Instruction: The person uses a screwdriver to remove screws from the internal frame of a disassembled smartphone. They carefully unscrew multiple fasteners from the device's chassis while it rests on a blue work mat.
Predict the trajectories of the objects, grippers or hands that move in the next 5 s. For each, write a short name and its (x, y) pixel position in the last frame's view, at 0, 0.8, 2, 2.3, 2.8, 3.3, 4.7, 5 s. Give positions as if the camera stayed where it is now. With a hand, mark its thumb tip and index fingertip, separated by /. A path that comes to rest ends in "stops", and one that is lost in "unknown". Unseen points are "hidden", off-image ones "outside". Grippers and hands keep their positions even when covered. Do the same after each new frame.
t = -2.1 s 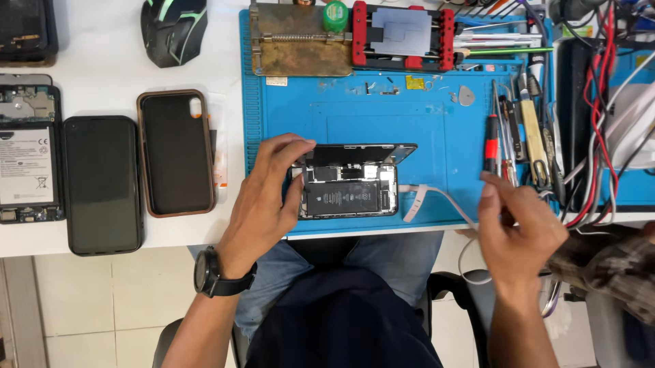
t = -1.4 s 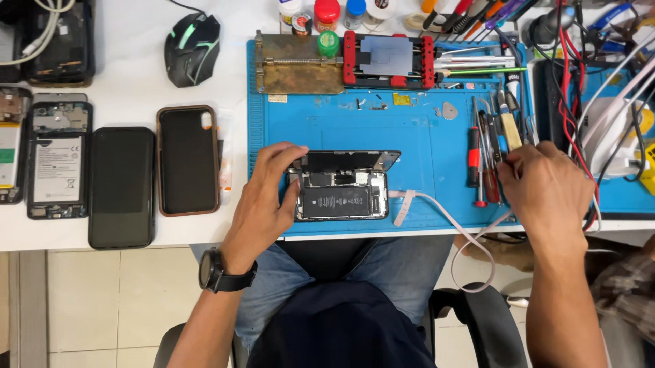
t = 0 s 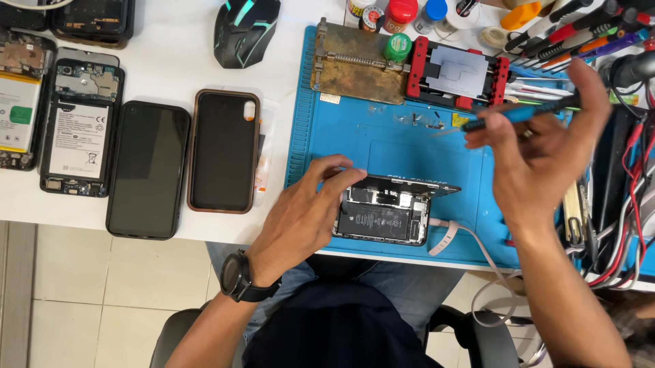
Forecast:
blue and black screwdriver: (509, 116) (418, 86) (418, 222) (407, 216) (406, 218) (402, 215) (390, 250) (386, 256)
right hand: (490, 110)/(566, 69) (406, 88)/(445, 38) (409, 222)/(458, 220) (394, 218)/(430, 220) (395, 220)/(430, 222) (392, 218)/(424, 219) (379, 247)/(421, 267) (376, 256)/(417, 278)

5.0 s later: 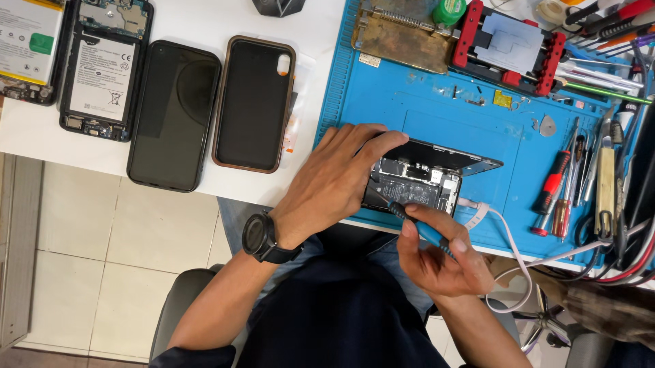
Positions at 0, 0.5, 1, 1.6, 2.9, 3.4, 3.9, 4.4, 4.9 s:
blue and black screwdriver: (422, 227) (417, 229) (415, 226) (424, 223) (498, 142) (498, 145) stops
left hand: (355, 162)/(403, 137) (360, 160)/(402, 138) (355, 164)/(403, 138) (355, 163)/(403, 138) (349, 175)/(396, 136) (397, 160)/(401, 148) (400, 160)/(398, 156) stops
right hand: (407, 228)/(459, 250) (406, 233)/(459, 245) (401, 227)/(451, 244) (414, 226)/(474, 236) (506, 120)/(553, 113) (502, 121)/(552, 112) stops

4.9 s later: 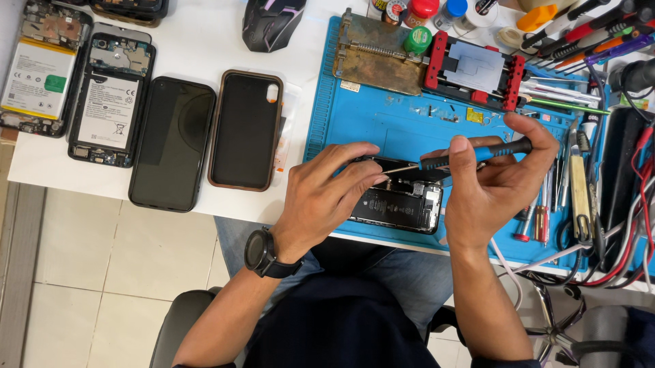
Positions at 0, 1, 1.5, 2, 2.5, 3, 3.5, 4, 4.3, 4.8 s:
blue and black screwdriver: (465, 157) (464, 158) (467, 158) (466, 169) (470, 173) (470, 174) (469, 172) (469, 172) (469, 170) (454, 180)
left hand: (381, 173)/(377, 169) (381, 174)/(377, 170) (371, 168)/(375, 154) (359, 170)/(375, 145) (341, 196)/(349, 192) (352, 190)/(361, 174) (353, 192)/(362, 185) (360, 199)/(357, 186) stops
right hand: (464, 136)/(507, 128) (465, 136)/(506, 128) (470, 138)/(513, 128) (469, 150)/(510, 141) (475, 158)/(517, 148) (473, 157)/(515, 151) (473, 158)/(515, 147) (472, 155)/(514, 148) (472, 155)/(515, 145) (456, 170)/(500, 158)

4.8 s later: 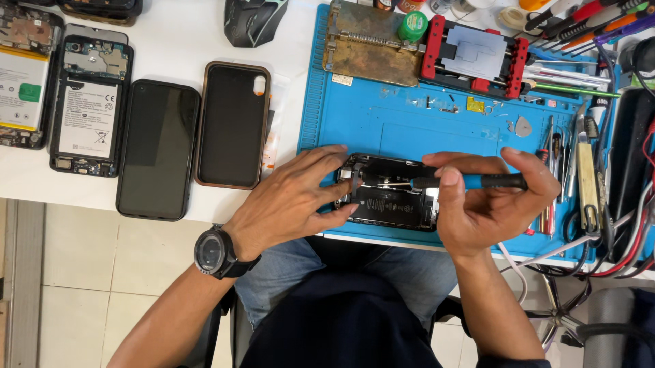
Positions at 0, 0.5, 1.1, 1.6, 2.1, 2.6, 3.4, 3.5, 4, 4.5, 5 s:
blue and black screwdriver: (453, 182) (436, 185) (423, 188) (410, 191) stops
right hand: (455, 171)/(503, 158) (430, 171)/(467, 154) (409, 181)/(449, 173) (387, 191)/(419, 182) (387, 185)/(416, 176) (389, 184)/(415, 177) (389, 180)/(417, 178) stops

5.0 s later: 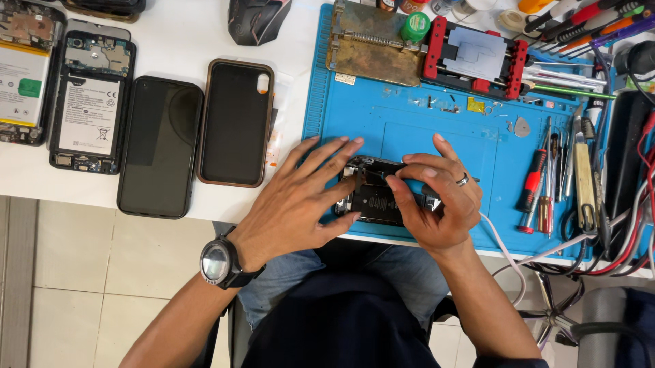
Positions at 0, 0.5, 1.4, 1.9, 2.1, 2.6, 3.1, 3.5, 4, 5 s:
blue and black screwdriver: (413, 186) (414, 186) (416, 187) (415, 189) (415, 191) (413, 192) (404, 189) (399, 191) (408, 190) (408, 182)
left hand: (360, 214)/(357, 183) (362, 218)/(360, 179) (361, 211)/(359, 182) (362, 208)/(361, 183) (362, 206)/(360, 182) (362, 210)/(358, 183) (361, 211)/(364, 179) (361, 211)/(362, 182) (360, 213)/(356, 187) (357, 201)/(356, 184)
right hand: (393, 177)/(425, 174) (396, 174)/(424, 175) (395, 178)/(430, 176) (395, 179)/(429, 182) (395, 182)/(430, 186) (392, 183)/(428, 189) (392, 187)/(405, 179) (390, 190)/(403, 190) (398, 192)/(409, 178) (396, 188)/(408, 163)

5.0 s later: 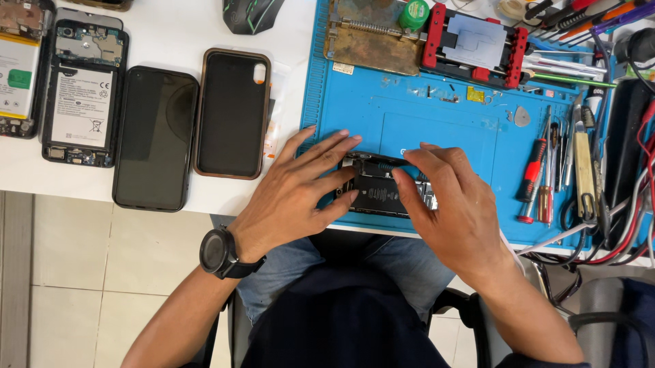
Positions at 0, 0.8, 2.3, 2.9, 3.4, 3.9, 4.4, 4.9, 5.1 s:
blue and black screwdriver: (408, 172) (402, 172) (412, 174) (407, 183) (411, 174) (420, 176) (455, 188) (441, 191) (442, 190)
left hand: (356, 191)/(355, 175) (356, 189)/(354, 175) (365, 176)/(346, 185) (369, 163)/(362, 172) (371, 161)/(359, 174) (371, 162)/(359, 174) (369, 160)/(362, 171) (368, 166)/(361, 174) (368, 167)/(360, 176)
right hand: (396, 178)/(408, 152) (391, 180)/(394, 158) (396, 170)/(412, 160) (396, 185)/(400, 165) (399, 178)/(404, 152) (408, 179)/(419, 154) (445, 184)/(463, 172) (431, 188)/(450, 173) (430, 187)/(449, 173)

